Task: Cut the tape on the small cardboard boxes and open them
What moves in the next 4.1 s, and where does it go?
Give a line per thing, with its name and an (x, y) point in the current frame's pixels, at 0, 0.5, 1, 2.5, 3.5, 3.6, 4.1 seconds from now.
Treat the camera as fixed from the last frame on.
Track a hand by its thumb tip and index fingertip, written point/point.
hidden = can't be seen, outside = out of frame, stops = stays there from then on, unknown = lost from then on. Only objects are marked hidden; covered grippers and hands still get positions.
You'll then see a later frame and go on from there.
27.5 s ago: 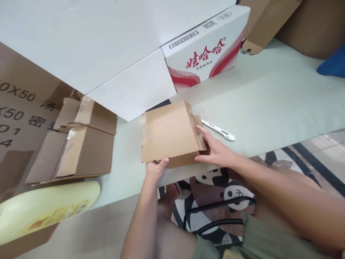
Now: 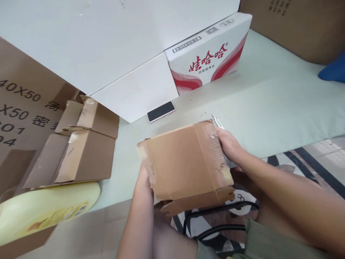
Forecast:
small brown cardboard box: (186, 165) (160, 152) (154, 154) (175, 139) (184, 147) stops
right hand: (211, 130)/(206, 137) (206, 146)/(196, 142) (194, 152)/(191, 148) (196, 147)/(195, 145) (207, 136)/(206, 135) (207, 135)/(207, 132) (214, 141)/(219, 147)

